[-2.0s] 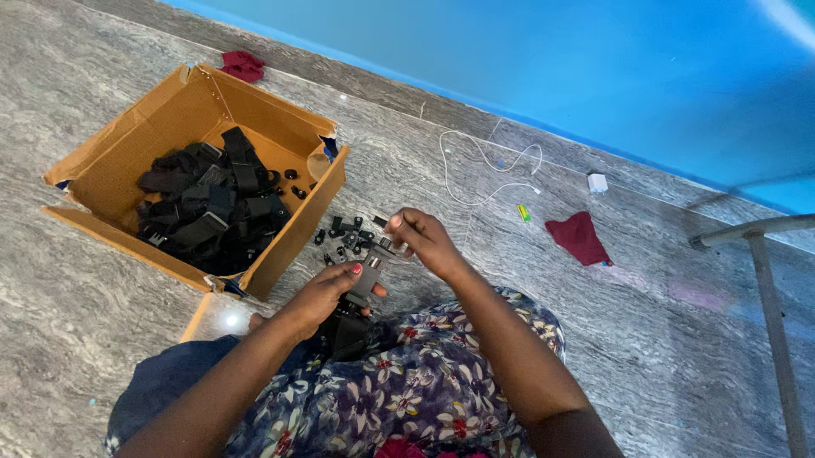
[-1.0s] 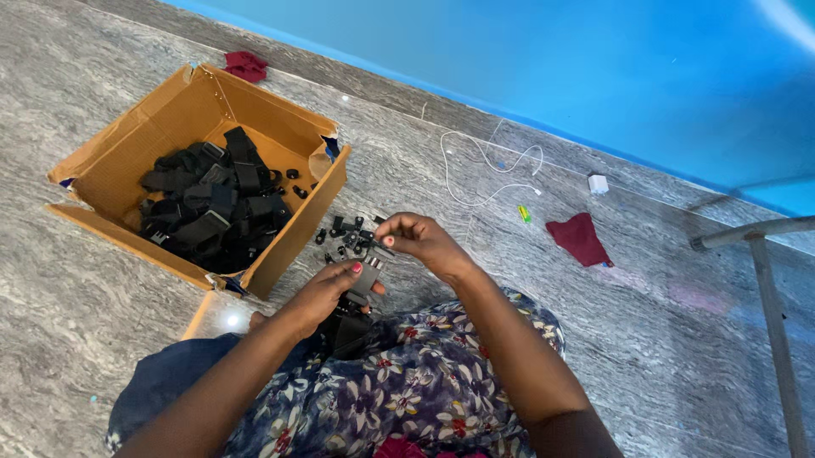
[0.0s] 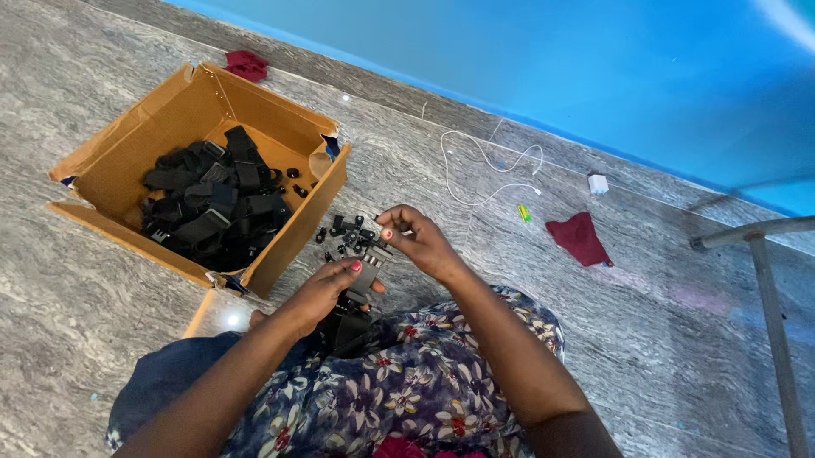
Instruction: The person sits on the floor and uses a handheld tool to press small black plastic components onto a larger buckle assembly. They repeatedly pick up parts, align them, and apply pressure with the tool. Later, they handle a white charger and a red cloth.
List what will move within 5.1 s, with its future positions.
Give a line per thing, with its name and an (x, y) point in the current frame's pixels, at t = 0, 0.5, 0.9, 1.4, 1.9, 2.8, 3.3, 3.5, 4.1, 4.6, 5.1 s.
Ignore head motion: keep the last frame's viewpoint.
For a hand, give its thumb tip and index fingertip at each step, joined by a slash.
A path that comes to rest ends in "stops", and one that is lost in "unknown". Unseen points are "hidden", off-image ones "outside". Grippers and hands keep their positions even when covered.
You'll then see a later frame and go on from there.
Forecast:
black strap with buckle mount: (359, 285) (359, 259) (358, 260) (366, 257) (359, 257) (359, 258) (358, 256) (356, 252) (355, 250) (356, 253) (357, 257)
left hand: (360, 262)/(377, 275) (362, 269)/(369, 251) (361, 274)/(355, 245) (361, 273)/(361, 241) (356, 273)/(351, 242) (355, 273)/(350, 243) (359, 274)/(354, 219) stops
right hand: (380, 237)/(377, 228) (387, 237)/(381, 229) (380, 250)/(391, 247) (391, 238)/(392, 236) (382, 246)/(383, 239) (383, 241)/(384, 252) (388, 232)/(386, 247) (387, 241)/(382, 240) (409, 227)/(386, 229) (385, 244)/(385, 238) (384, 243)/(388, 250)

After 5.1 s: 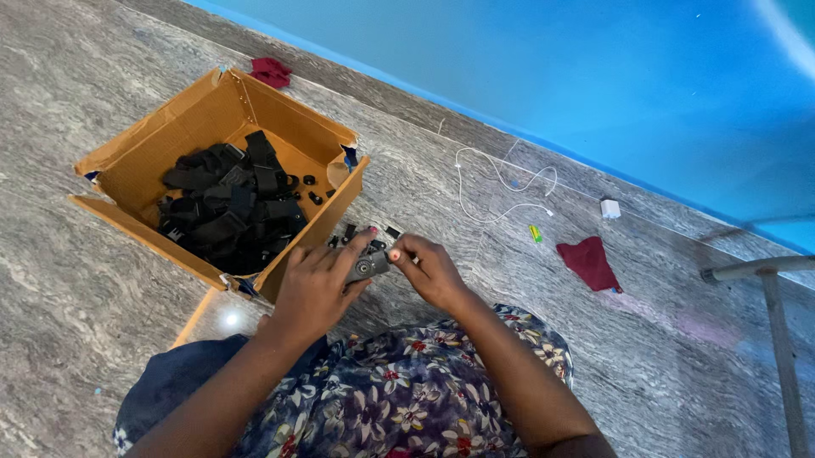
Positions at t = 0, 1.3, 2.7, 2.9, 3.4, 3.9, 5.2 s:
black strap with buckle mount: (365, 266) (363, 267) (375, 262) (338, 260) (235, 230) stops
left hand: (368, 284)/(368, 229) (367, 289)/(357, 226) (374, 284)/(387, 251) (342, 265)/(387, 251) (289, 251)/(282, 216) (338, 346)/(335, 342) (465, 270)/(465, 265)
right hand: (394, 254)/(397, 261) (401, 246)/(398, 259) (397, 250)/(396, 268) (395, 250)/(386, 266) (511, 302)/(518, 308) (522, 308)/(523, 314) outside

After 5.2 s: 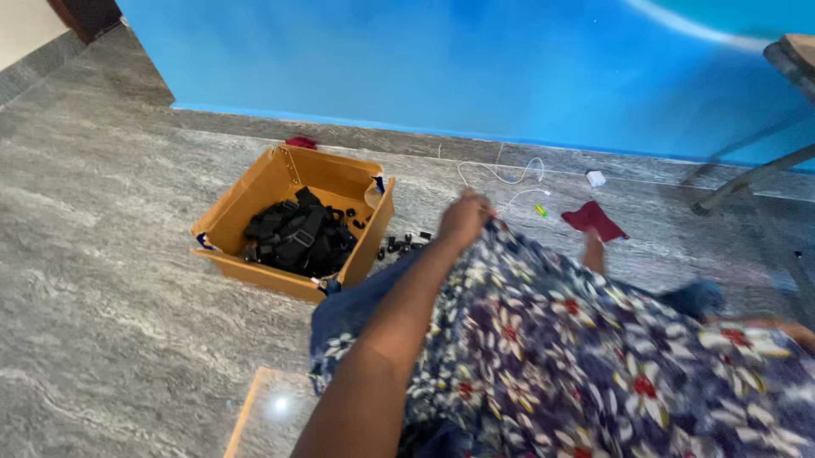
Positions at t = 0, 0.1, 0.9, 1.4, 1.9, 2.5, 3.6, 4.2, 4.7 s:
left hand: (489, 214)/(488, 212) (520, 251)/(509, 247) (393, 280)/(381, 252) (404, 278)/(391, 241) (410, 254)/(412, 229) (406, 250)/(401, 238) (414, 225)/(415, 221) (417, 219)/(416, 213) (417, 244)/(408, 223)
right hand: (641, 290)/(599, 296) (662, 299)/(625, 304) (584, 247)/(584, 262) (462, 252)/(466, 238) (443, 249)/(441, 225) (426, 220)/(429, 223) (423, 209)/(423, 205) (417, 211)/(420, 208) (428, 203)/(427, 198)

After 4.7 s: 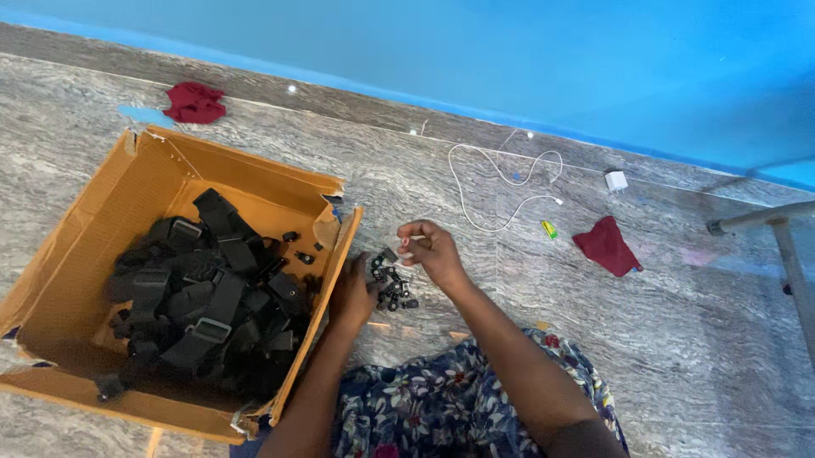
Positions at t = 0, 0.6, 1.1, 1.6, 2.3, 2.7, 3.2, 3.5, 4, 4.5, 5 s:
small black plastic clip: hidden hidden hidden hidden hidden hidden hidden hidden hidden (375, 288) (389, 266)
left hand: (380, 285)/(365, 254) (372, 277)/(368, 263) (370, 266)/(375, 262) (364, 260)/(373, 253) (377, 268)/(381, 266) (375, 262)/(390, 276) (383, 292)/(374, 280) (379, 278)/(378, 271) (397, 304)/(382, 294) (383, 295)/(383, 283) (373, 267)/(375, 255)
right hand: (401, 242)/(398, 229) (411, 270)/(409, 255) (388, 247)/(383, 222) (391, 257)/(388, 250) (388, 250)/(383, 241) (393, 270)/(391, 257) (387, 261)/(382, 248) (398, 273)/(400, 263) (396, 248)/(385, 239) (393, 274)/(385, 264) (387, 264)/(384, 254)

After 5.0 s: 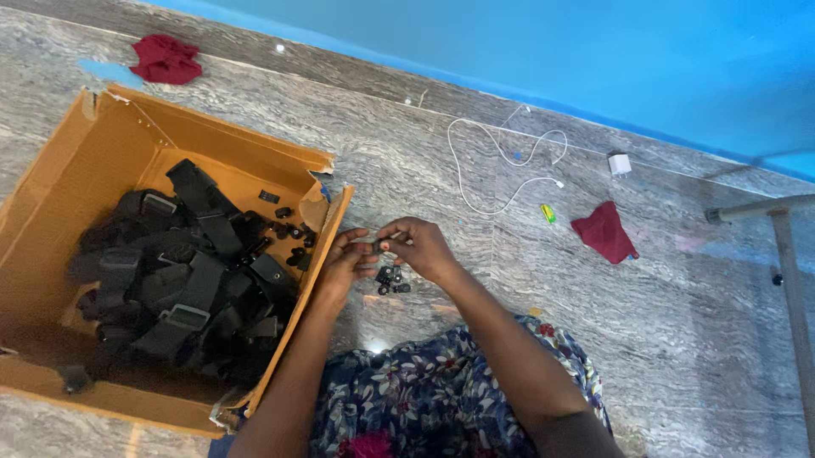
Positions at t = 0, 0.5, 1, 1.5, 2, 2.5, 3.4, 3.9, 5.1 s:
small black plastic clip: hidden hidden hidden (397, 271) (397, 271) (397, 271) (397, 271) (397, 271) (386, 246)
small black plastic clip: hidden hidden hidden (381, 282) (381, 282) (381, 279) (381, 273) (386, 250) hidden
small black plastic clip: hidden hidden hidden (379, 270) (379, 270) (377, 276) (358, 219) hidden hidden
small black plastic clip: hidden hidden (379, 273) (378, 242) (383, 241) hidden hidden hidden hidden
left hand: (363, 246)/(364, 233) (363, 258)/(366, 248) (389, 285)/(380, 264) (371, 247)/(368, 232) (369, 242)/(363, 229) (384, 278)/(376, 271) (397, 287)/(382, 275) (383, 256)/(386, 256) (369, 260)/(375, 250)
right hand: (379, 245)/(376, 234) (383, 257)/(380, 242) (391, 237)/(388, 232) (384, 245)/(378, 232) (388, 248)/(390, 234) (389, 231)/(382, 220) (389, 236)/(382, 212) (393, 257)/(384, 239) (388, 248)/(387, 235)

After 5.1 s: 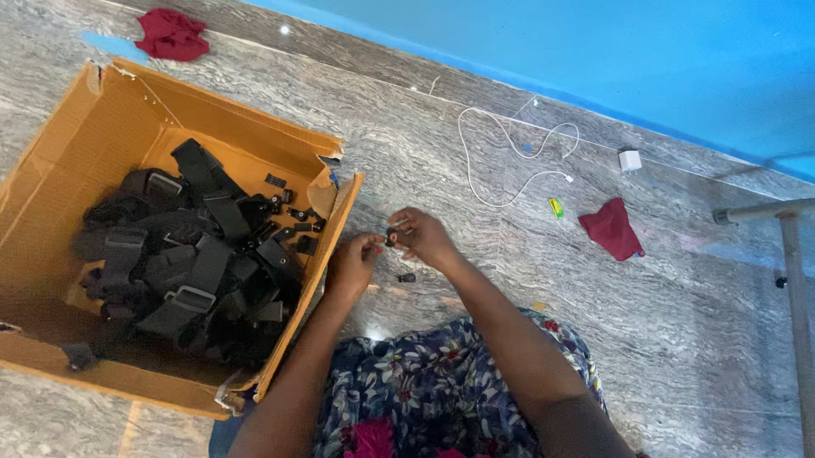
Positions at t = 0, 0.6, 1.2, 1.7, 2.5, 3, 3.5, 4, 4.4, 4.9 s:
small black plastic clip: (406, 277) (406, 277) (403, 278) (399, 283) (398, 283) (391, 236) (390, 242) hidden hidden hidden
small black plastic clip: (390, 238) (386, 233) (384, 227) (389, 226) (334, 194) hidden hidden hidden hidden hidden
left hand: (372, 252)/(378, 241) (376, 241)/(379, 230) (404, 288)/(406, 263) (381, 233)/(381, 225) (394, 294)/(402, 270) (386, 241)/(388, 248) (384, 235)/(389, 244) (378, 238)/(383, 235) (367, 226)/(361, 213) (250, 231)/(342, 184)
right hand: (392, 240)/(391, 227) (390, 233)/(387, 224) (394, 226)/(387, 214) (393, 228)/(390, 216) (407, 214)/(398, 193) (402, 240)/(393, 224) (397, 242)/(392, 235) (403, 217)/(398, 192) (456, 215)/(470, 187) (454, 213)/(455, 193)

